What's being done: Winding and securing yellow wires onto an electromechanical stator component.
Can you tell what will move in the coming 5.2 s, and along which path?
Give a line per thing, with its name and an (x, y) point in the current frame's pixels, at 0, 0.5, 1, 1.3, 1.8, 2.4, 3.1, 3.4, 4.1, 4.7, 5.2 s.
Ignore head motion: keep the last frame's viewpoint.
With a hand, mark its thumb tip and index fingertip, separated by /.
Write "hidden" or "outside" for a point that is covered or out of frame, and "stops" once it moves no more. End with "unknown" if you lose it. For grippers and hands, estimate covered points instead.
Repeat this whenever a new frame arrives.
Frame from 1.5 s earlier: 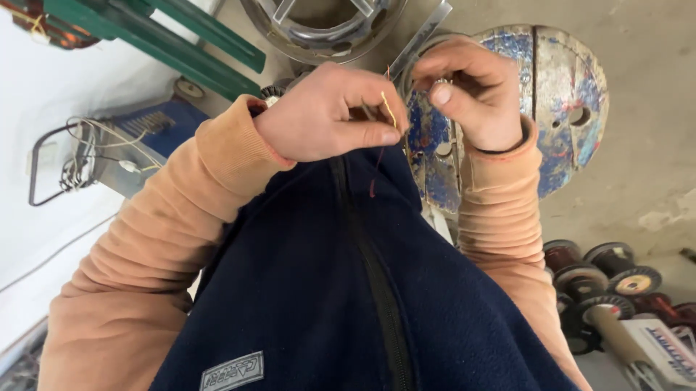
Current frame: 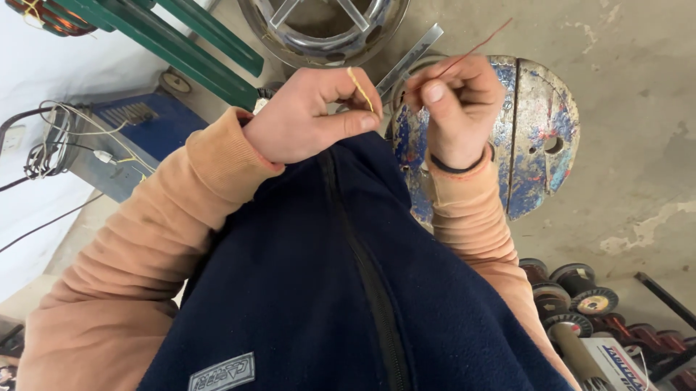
yellow tie wire: (363, 93) (359, 110) (305, 123) (119, 67) (155, 16) (200, 41) (211, 60) (220, 76) (233, 59) (245, 59) (247, 58)
copper wire hook: (457, 62) (452, 69) (463, 70) (455, 58) (371, 69) (362, 56) (334, 45) (332, 47) (323, 47) (322, 56) (323, 58)
left hand: (372, 121)/(376, 119) (373, 133)/(379, 131) (316, 136)/(316, 125) (163, 70)/(151, 58) (182, 7)/outside (213, 27)/(202, 17) (217, 58)/(207, 55) (219, 92)/(211, 90) (238, 73)/(227, 69) (248, 59)/(241, 51) (254, 63)/(242, 54)
right hand: (432, 87)/(435, 77) (459, 72)/(470, 59) (491, 61)/(518, 42) (462, 70)/(506, 45) (400, 104)/(436, 89) (375, 81)/(405, 70) (349, 70)/(367, 56) (353, 77)/(368, 65) (340, 70)/(355, 58) (345, 78)/(349, 78) (350, 89)/(361, 87)

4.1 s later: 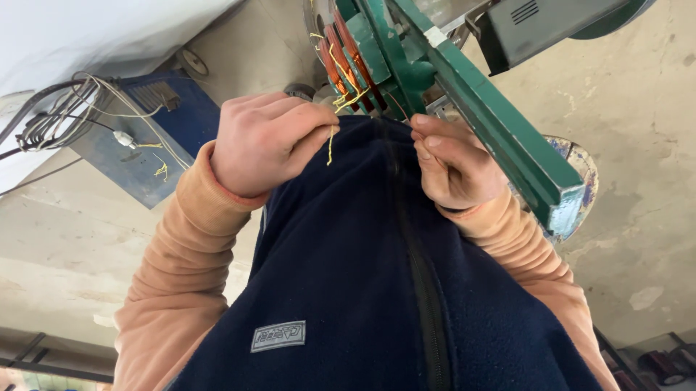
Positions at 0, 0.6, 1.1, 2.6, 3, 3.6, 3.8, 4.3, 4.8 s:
yellow tie wire: (334, 117) (348, 121) (353, 122) (362, 126) (371, 125) (382, 124) (379, 128) (365, 136) (386, 134)
copper wire hook: (409, 119) (410, 128) (411, 130) (410, 131) (412, 134) (456, 187) hidden hidden hidden
green coil winding frame with copper coils: (413, 67) (413, 67) (413, 67) (413, 67) (413, 67) (413, 67) (411, 78) (392, 69) (405, 84)
left hand: (335, 127)/(328, 124) (350, 120)/(348, 116) (355, 126)/(351, 120) (362, 125)/(359, 121) (359, 115)/(367, 114) (365, 112)/(381, 109) (372, 114)/(384, 113) (377, 104)/(382, 111) (383, 115)/(394, 115)
right hand: (417, 137)/(438, 134) (422, 145)/(435, 151) (426, 155)/(443, 160) (424, 146)/(437, 153) (424, 148)/(441, 155) (524, 246)/(553, 245) (605, 223)/(630, 209) (528, 196)/(528, 197) (470, 174)/(471, 174)

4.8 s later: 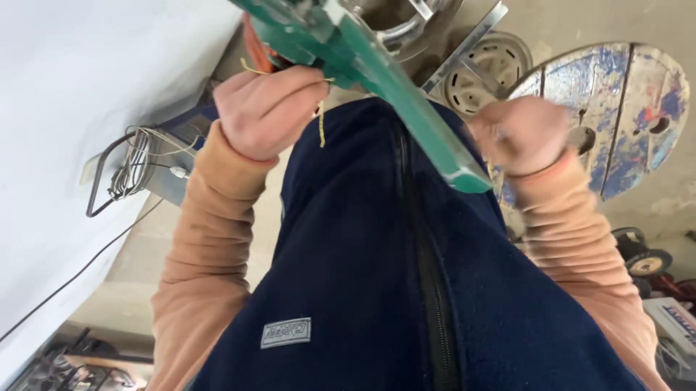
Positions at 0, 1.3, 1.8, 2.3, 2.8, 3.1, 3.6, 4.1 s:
yellow tie wire: (322, 109) (285, 90) (297, 104) (282, 93) (287, 87) (299, 87) (333, 99) (329, 91)
green coil winding frame with copper coils: (332, 43) (400, 12) stops
left hand: (314, 88)/(320, 85) (269, 127)/(258, 120) (274, 118)/(261, 109) (269, 122)/(257, 112) (260, 115)/(264, 106) (269, 119)/(287, 121) (301, 131)/(306, 120) (300, 127)/(304, 116)
right hand: (472, 117)/(476, 116) (324, 82)/(296, 86) (299, 129)/(291, 123) (290, 110)/(276, 101) (279, 88)/(270, 83) (309, 101)/(297, 92) (374, 74)/(384, 101) (387, 62)/(382, 86)

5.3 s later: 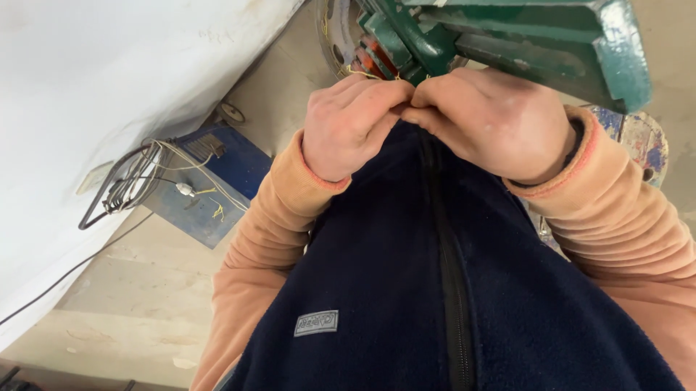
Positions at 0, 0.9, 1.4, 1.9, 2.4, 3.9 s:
yellow tie wire: (400, 81) (402, 90) (405, 103) (402, 101) (399, 99) hidden
green coil winding frame with copper coils: (433, 38) (433, 38) (433, 38) (433, 38) (433, 38) (388, 59)
left hand: (397, 101)/(405, 88) (389, 104)/(396, 95) (396, 118)/(401, 115) (375, 122)/(383, 113) (378, 122)/(380, 111) (386, 122)/(392, 119)
right hand: (410, 113)/(419, 98) (409, 93)/(418, 93) (414, 116)/(429, 114) (462, 79)/(482, 107) (420, 163)/(427, 166) (477, 137)/(442, 100)

